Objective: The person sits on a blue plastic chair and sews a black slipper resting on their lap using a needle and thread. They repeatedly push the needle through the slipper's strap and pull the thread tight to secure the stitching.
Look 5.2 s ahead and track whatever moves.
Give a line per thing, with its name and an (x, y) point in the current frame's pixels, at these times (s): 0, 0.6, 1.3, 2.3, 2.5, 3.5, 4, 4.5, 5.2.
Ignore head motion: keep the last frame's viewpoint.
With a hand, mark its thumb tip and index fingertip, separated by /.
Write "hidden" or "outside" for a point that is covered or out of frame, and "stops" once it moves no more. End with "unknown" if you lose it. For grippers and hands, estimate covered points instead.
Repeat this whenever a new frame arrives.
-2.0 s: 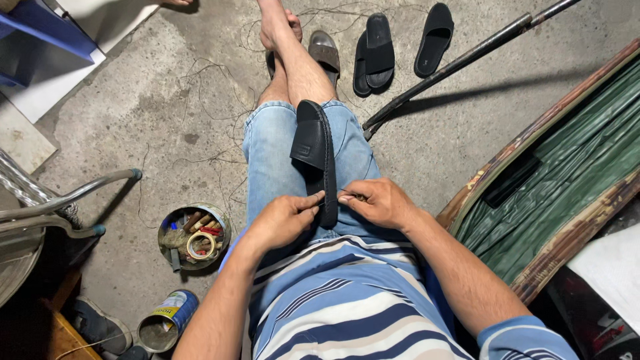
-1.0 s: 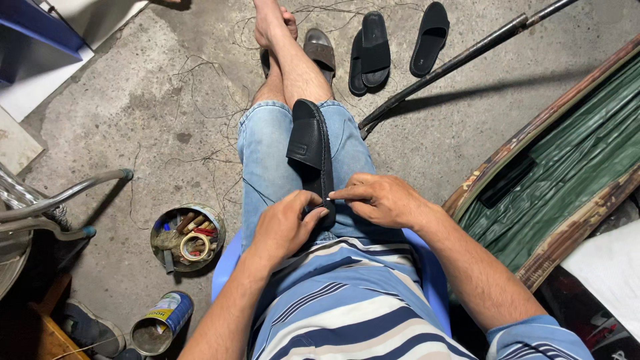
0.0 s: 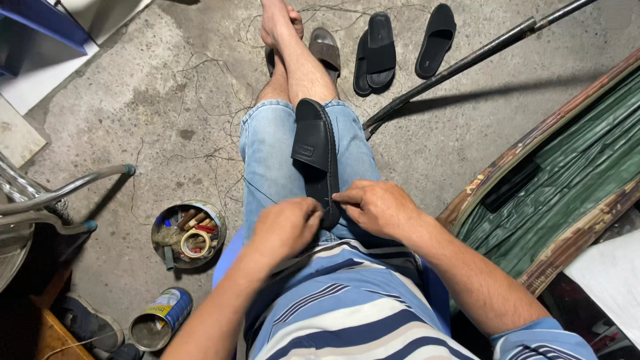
wooden-handled sewing awl needle: (333, 199) (335, 200) (359, 197) (335, 202) (358, 176) (353, 192) (342, 185) (336, 193) (338, 198)
thin black thread: (258, 190) (259, 195) hidden hidden hidden (359, 158) (298, 193) (259, 184) (261, 195)
left hand: (319, 214)/(319, 213) (327, 207)/(334, 185) (324, 208)/(330, 186) (317, 210)/(315, 187) (309, 192)/(311, 185) (323, 204)/(327, 194) (281, 180)/(291, 182) (328, 208)/(326, 191) (334, 204)/(333, 198)
right hand: (344, 206)/(333, 199) (343, 206)/(332, 196) (343, 198)/(344, 197) (329, 206)/(322, 199) (351, 174)/(352, 175) (343, 197)/(340, 193) (352, 194)/(340, 186) (357, 199)/(338, 191) (350, 201)/(337, 193)

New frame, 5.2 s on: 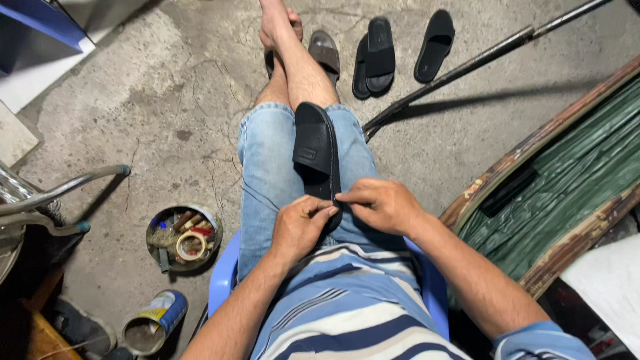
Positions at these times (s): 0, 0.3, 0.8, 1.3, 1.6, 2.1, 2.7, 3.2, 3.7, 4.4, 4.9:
wooden-handled sewing awl needle: (338, 200) (334, 203) (334, 201) (350, 199) (360, 198) (335, 206) (345, 201) (354, 197) (347, 186) (337, 196) (338, 194)
thin black thread: (260, 197) (262, 196) (259, 193) hidden hidden hidden (322, 204) (367, 163) (323, 176) (260, 195) (261, 199)
left hand: (334, 206)/(333, 200) (325, 217)/(323, 215) (321, 206)/(322, 195) (318, 201)/(337, 187) (324, 217)/(326, 190) (314, 208)/(310, 187) (308, 224)/(312, 219) (329, 217)/(326, 198) (311, 203)/(318, 204) (330, 206)/(327, 201) (334, 202)/(334, 199)
right hand: (350, 203)/(337, 195) (346, 214)/(336, 205) (343, 210)/(333, 201) (386, 209)/(364, 193) (344, 203)/(344, 199) (325, 209)/(319, 204) (350, 197)/(343, 179) (344, 199)/(344, 197) (346, 197)/(336, 188) (357, 202)/(338, 195) (347, 201)/(338, 192)

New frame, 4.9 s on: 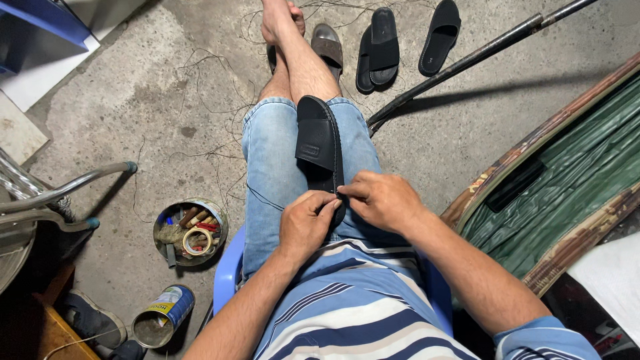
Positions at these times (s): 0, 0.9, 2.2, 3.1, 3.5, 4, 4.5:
wooden-handled sewing awl needle: (340, 193) (338, 195) (355, 201) (357, 191) (358, 188) (355, 192) (339, 189)
thin black thread: (264, 198) hidden hidden (328, 194) (322, 193) (315, 192) (308, 191)
left hand: (336, 201)/(336, 198) (330, 202)/(344, 179) (328, 200)/(326, 186) (316, 210)/(318, 200) (315, 200)/(322, 185) (339, 208)/(341, 188) (278, 192)/(291, 174)
right hand: (349, 199)/(340, 191) (351, 203)/(338, 193) (340, 205)/(343, 205) (344, 191)/(339, 177) (345, 192)/(344, 188) (346, 198)/(346, 196) (358, 195)/(340, 188)

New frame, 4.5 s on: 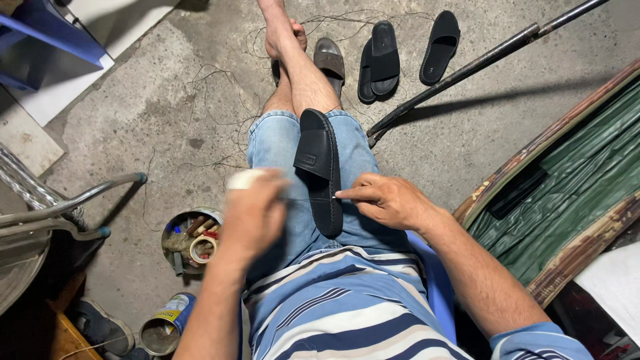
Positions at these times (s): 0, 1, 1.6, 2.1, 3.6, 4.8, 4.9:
wooden-handled sewing awl needle: (338, 197) (340, 195) (337, 197) (338, 199) (345, 203) (358, 194) (358, 194)
thin black thread: (308, 199) (264, 204) (259, 203) (260, 203) hidden hidden hidden
left hand: (279, 200)/(292, 183) (337, 205)/(339, 201) (322, 204)/(322, 187) (324, 206)/(322, 190) (316, 209)/(312, 187) (327, 207)/(331, 192) (321, 203)/(329, 189)
right hand: (356, 203)/(339, 196) (349, 202)/(341, 194) (347, 203)/(337, 196) (347, 204)/(337, 197) (332, 204)/(322, 197) (346, 198)/(344, 195) (346, 196)/(344, 194)

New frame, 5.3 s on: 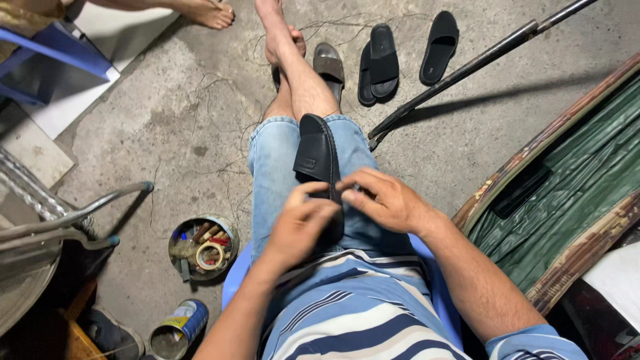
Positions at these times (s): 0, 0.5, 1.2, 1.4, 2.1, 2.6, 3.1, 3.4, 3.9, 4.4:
wooden-handled sewing awl needle: (349, 187) (339, 194) (341, 196) (338, 195) (336, 211) (330, 209) (332, 208) (344, 208) (365, 210) (329, 215)
thin black thread: hidden (310, 195) (266, 206) (264, 204) (255, 221) (249, 227) (254, 221) (350, 201) hidden hidden
left hand: (332, 209)/(338, 208) (290, 195)/(297, 174) (335, 206)/(337, 203) (334, 204)/(336, 200) (323, 240)/(319, 240) (318, 221)/(311, 204) (321, 219)/(318, 204) (321, 211)/(335, 191) (321, 226)/(317, 201) (313, 219)/(308, 196)
right hand: (342, 195)/(334, 189) (353, 200)/(338, 193) (356, 200)/(345, 196) (348, 197)/(341, 192) (349, 221)/(338, 213) (339, 216)/(333, 208) (344, 215)/(334, 208) (389, 217)/(365, 197) (346, 212)/(344, 209) (320, 217)/(313, 209)

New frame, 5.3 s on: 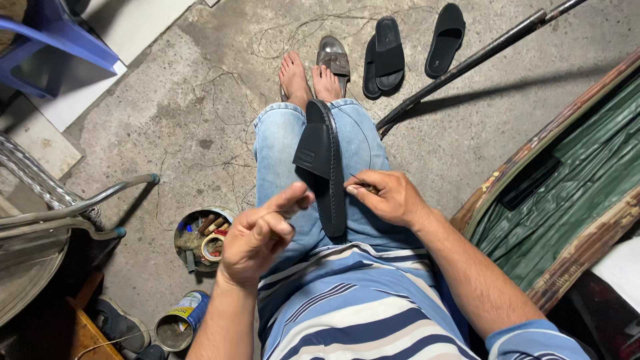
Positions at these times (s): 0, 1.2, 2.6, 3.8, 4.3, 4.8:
wooden-handled sewing awl needle: (364, 184) (342, 190) (340, 189) hidden (371, 182) (618, 172)
thin black thread: (364, 138) (299, 195) hidden (359, 182) (268, 207) (290, 187)
left hand: (268, 221)/(291, 233) (268, 194)/(272, 179) (319, 208)/(321, 210) (332, 194)/(342, 177) (346, 200)/(341, 176) (265, 189)/(262, 183)
right hand: (350, 189)/(348, 187) (358, 197)/(343, 189) (349, 197)/(343, 193) (392, 199)/(372, 184) (369, 190)/(369, 152) outside

